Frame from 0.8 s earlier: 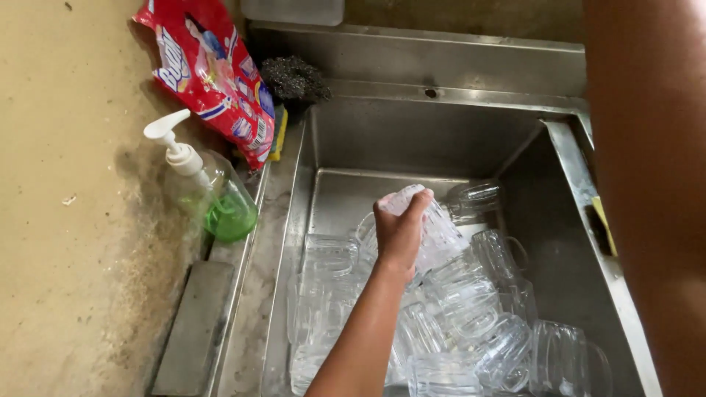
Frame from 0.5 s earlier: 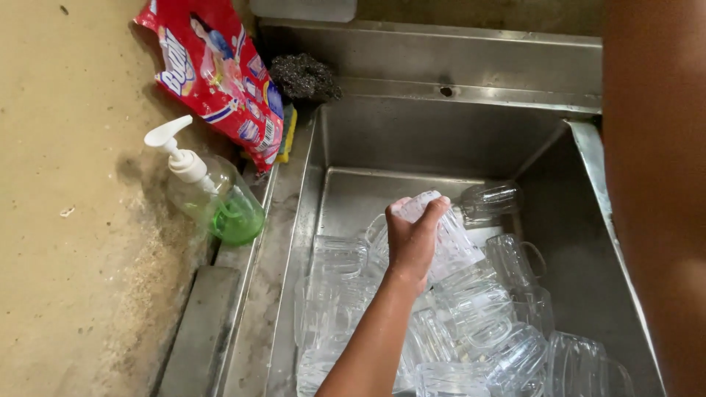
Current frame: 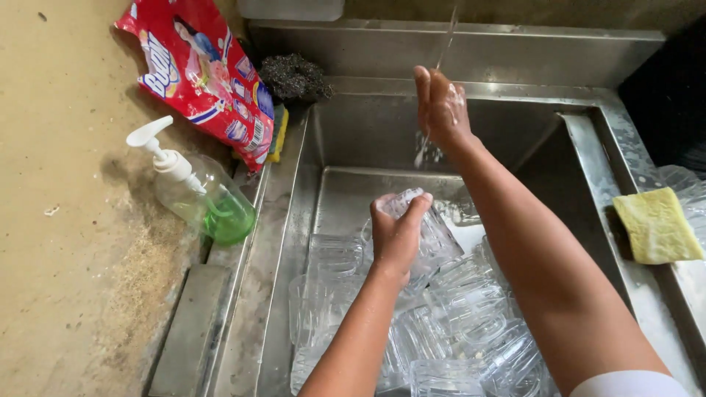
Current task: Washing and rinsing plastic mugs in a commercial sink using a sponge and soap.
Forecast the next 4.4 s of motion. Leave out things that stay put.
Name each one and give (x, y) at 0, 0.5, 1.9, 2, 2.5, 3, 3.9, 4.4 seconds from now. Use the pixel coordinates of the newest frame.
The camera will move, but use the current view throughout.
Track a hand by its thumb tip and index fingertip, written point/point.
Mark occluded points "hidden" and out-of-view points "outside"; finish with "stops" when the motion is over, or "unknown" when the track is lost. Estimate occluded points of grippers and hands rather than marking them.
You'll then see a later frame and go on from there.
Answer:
clear plastic mug with handle: (420, 229) (407, 230) (441, 157) (442, 155) (416, 139) (435, 144) (430, 133) (433, 135)
left hand: (426, 194)/(399, 198) (421, 194)/(389, 191) (451, 115)/(429, 121) (456, 128)/(428, 121) (424, 165)/(404, 131) (411, 121)/(400, 128) (449, 101)/(411, 100) (454, 100)/(425, 103)
right hand: (418, 71)/(427, 102) (417, 123)/(413, 121) (472, 149)/(435, 168) (477, 141)/(435, 162) (436, 142)/(429, 145) (444, 137)/(431, 136) (462, 137)/(433, 142) (470, 131)/(433, 134)

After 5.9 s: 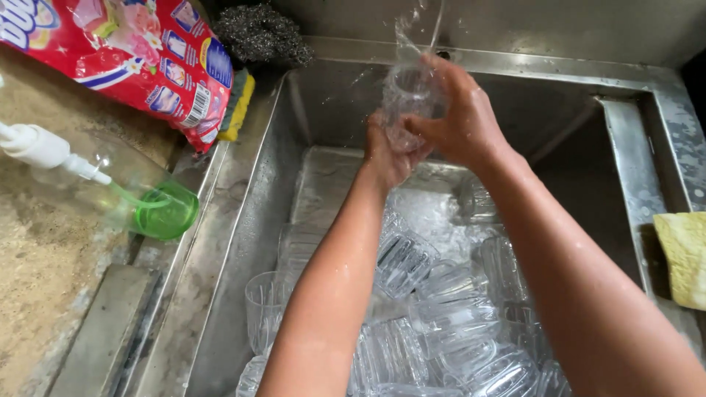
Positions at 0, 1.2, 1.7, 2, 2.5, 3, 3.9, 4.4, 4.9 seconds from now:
clear plastic mug with handle: (410, 105) (429, 96) (456, 130) (531, 135) (542, 262) (557, 307) hidden outside outside
right hand: (410, 122)/(424, 57) (465, 88)/(418, 108) (446, 110)/(473, 88) (492, 134)/(531, 83) (495, 200)/(527, 178) (473, 258)/(518, 221) unknown

